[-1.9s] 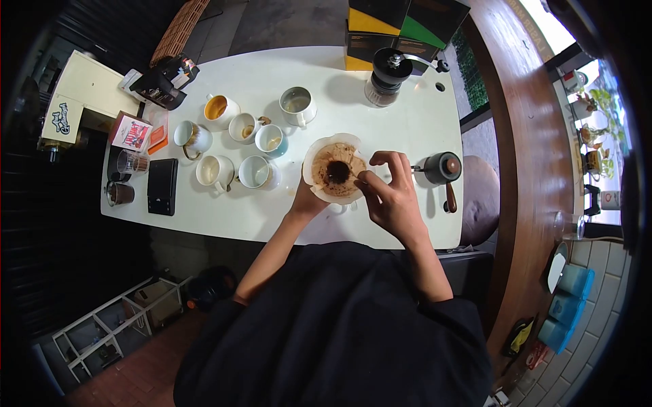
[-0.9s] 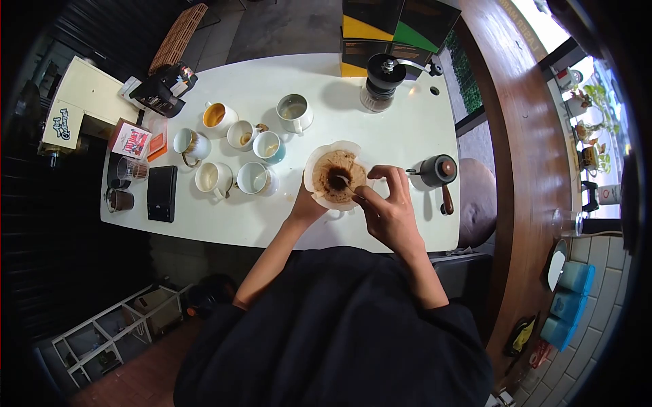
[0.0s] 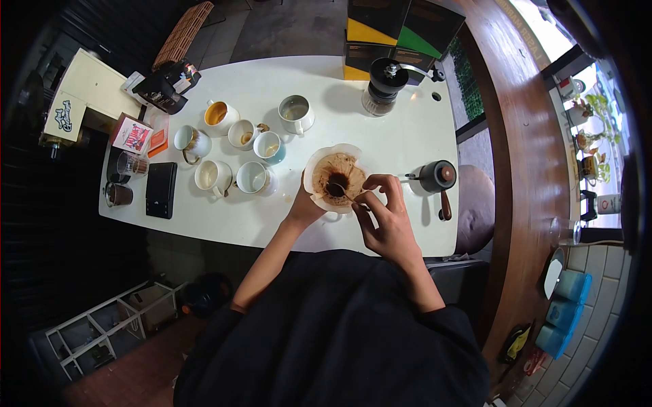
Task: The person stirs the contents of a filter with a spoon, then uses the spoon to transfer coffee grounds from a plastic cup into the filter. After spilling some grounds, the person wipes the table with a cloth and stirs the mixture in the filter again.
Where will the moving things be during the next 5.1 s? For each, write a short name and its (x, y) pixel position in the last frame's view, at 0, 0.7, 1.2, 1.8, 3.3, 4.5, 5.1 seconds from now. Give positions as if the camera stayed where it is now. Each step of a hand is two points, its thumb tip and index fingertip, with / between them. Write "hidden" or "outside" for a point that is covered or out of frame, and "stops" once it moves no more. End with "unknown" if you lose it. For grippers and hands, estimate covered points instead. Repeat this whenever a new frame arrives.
metal spoon: (348, 196) (362, 185) (348, 188) (351, 194) (356, 189) (365, 186) (364, 183)
right hand: (357, 207)/(358, 199) (379, 182)/(378, 182) (355, 201)/(355, 190) (357, 202)/(359, 196) (367, 190)/(368, 189) (374, 186)/(377, 184) (384, 171)/(383, 177)

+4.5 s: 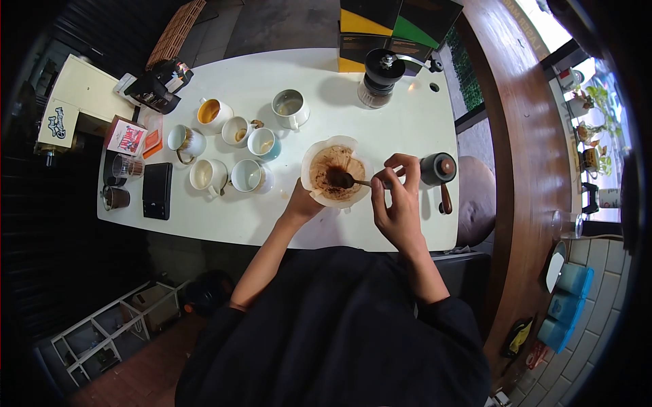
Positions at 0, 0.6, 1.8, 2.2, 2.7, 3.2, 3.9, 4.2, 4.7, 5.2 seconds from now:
metal spoon: (364, 182) (362, 180) (157, 192) (97, 201) (92, 198) (95, 197) (74, 206) (68, 220) (61, 221) (56, 229)
clear plastic cup of coffee grounds: (115, 198) (115, 198) (115, 198) (115, 198) (115, 198) (115, 198) (105, 208) (89, 213) (92, 214) (91, 218)
left hand: (343, 194)/(336, 164) (342, 188)/(335, 163) (163, 242)/(159, 241) (125, 253)/(120, 252) (116, 259)/(113, 258) (120, 208)/(102, 209) (107, 209)/(93, 206) (91, 219)/(78, 210) (92, 225)/(80, 210) (90, 233)/(78, 212)
right hand: (373, 183)/(376, 180) (383, 167)/(382, 172) (160, 173)/(165, 179) (96, 190)/(101, 191) (96, 207)/(94, 203) (94, 196)/(97, 193) (72, 202)/(74, 200) (67, 222)/(70, 220) (58, 219)/(61, 216) (54, 222)/(54, 221)

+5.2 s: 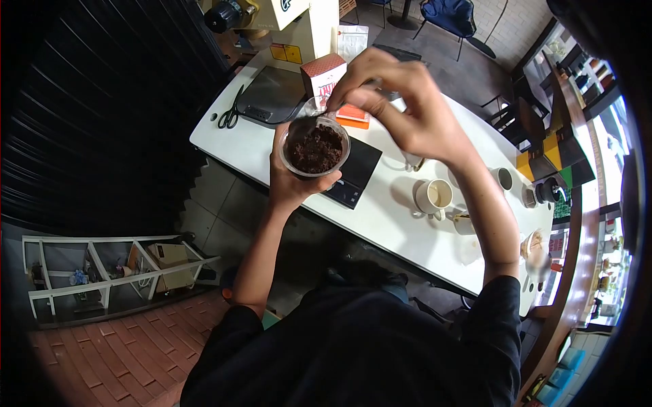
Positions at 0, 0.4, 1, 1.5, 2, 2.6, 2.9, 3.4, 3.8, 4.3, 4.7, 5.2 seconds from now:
metal spoon: (322, 114) (362, 128) (339, 56) (362, 20) (421, 129) (457, 171) (434, 168) (424, 171) (436, 143) (415, 99) (389, 146) (392, 128)
clear plastic cup of coffee grounds: (315, 149) (329, 153) (305, 99) (309, 101) (361, 150) (365, 162) (359, 172) (347, 169) (334, 163) (326, 157) (340, 169) (330, 151)
left hand: (341, 176)/(309, 123) (354, 183)/(324, 126) (320, 117)/(309, 58) (325, 130)/(318, 53) (395, 204)/(362, 114) (405, 215)/(371, 130) (393, 226)/(362, 141) (380, 221)/(351, 134) (350, 211)/(343, 120) (345, 209)/(331, 111) (352, 226)/(349, 118) (327, 191)/(349, 104)
right hand: (348, 101)/(341, 97) (376, 127)/(370, 121) (332, 33)/(331, 40) outside (446, 113)/(440, 107) (492, 150)/(471, 134) (457, 162)/(454, 150) (455, 152)/(440, 140) (472, 108)/(444, 96) (442, 81)/(416, 60) (393, 145)/(385, 133) (399, 103)/(390, 110)

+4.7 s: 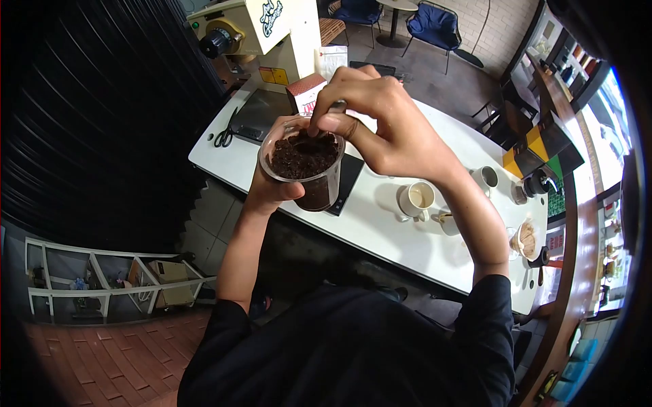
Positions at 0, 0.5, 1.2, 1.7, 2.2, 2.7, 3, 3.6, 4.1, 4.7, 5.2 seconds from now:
metal spoon: (322, 124) (323, 111) (412, 163) (518, 215) (565, 231) (573, 236) (568, 241) (565, 233) stops
clear plastic cup of coffee grounds: (305, 161) (296, 146) (352, 172) (465, 210) (522, 223) (548, 234) (554, 226) stops
left hand: (302, 193)/(308, 117) (280, 165)/(308, 106) (380, 210)/(345, 130) (466, 247)/(474, 176) (524, 256)/(525, 196) (543, 261)/(555, 209) (548, 251)/(561, 206) (550, 247)/(564, 202) stops
right hand: (324, 123)/(318, 115) (322, 90)/(324, 99) (442, 159)/(429, 156) (544, 221)/(529, 217) (584, 236)/(575, 231) (583, 240)/(578, 236) (580, 242)/(572, 240) (576, 233)/(567, 231) stops

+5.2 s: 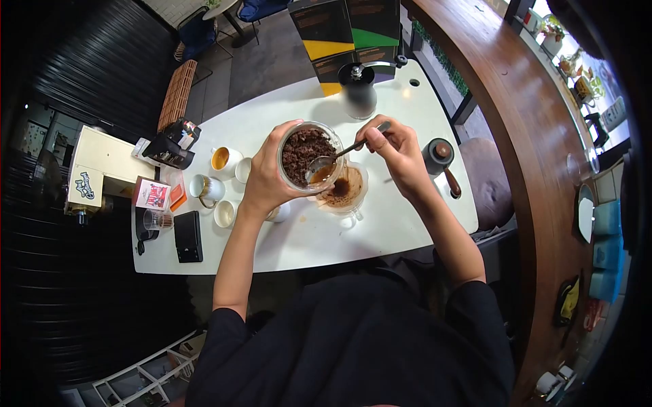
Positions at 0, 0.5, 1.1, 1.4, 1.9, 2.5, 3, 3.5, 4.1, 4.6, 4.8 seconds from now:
left hand: (332, 188)/(300, 125) (331, 179)/(302, 122) (328, 178)/(305, 125) stops

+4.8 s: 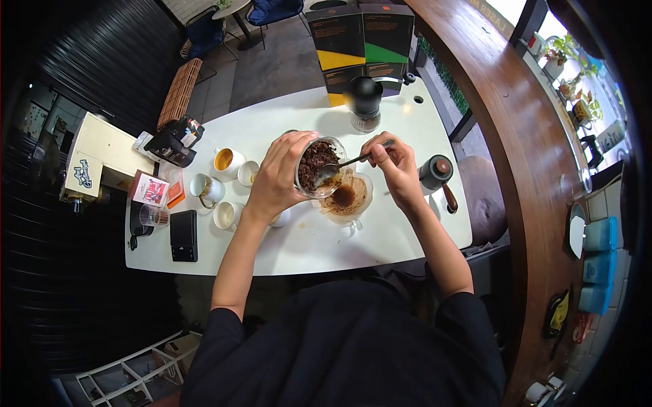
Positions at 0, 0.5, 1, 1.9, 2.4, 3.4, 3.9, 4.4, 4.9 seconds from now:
metal spoon: (351, 161) (350, 161) (357, 162) (366, 165) (363, 165) (362, 167) (360, 166) (359, 162) (355, 152)
clear plastic cup of coffee grounds: (319, 167) (320, 168) (329, 167) (337, 171) (336, 172) (334, 173) (333, 173) (322, 161) (317, 152)
left hand: (331, 188)/(317, 135) (330, 187)/(317, 137) (335, 184)/(329, 137) (336, 179)/(343, 142) unknown
right hand: (372, 145)/(364, 153) (371, 146)/(363, 153) (380, 146)/(374, 156) (386, 152)/(379, 158) (384, 151)/(377, 157) (383, 154)/(376, 161) (381, 154)/(374, 159) (385, 150)/(378, 156) (385, 136)/(374, 142)

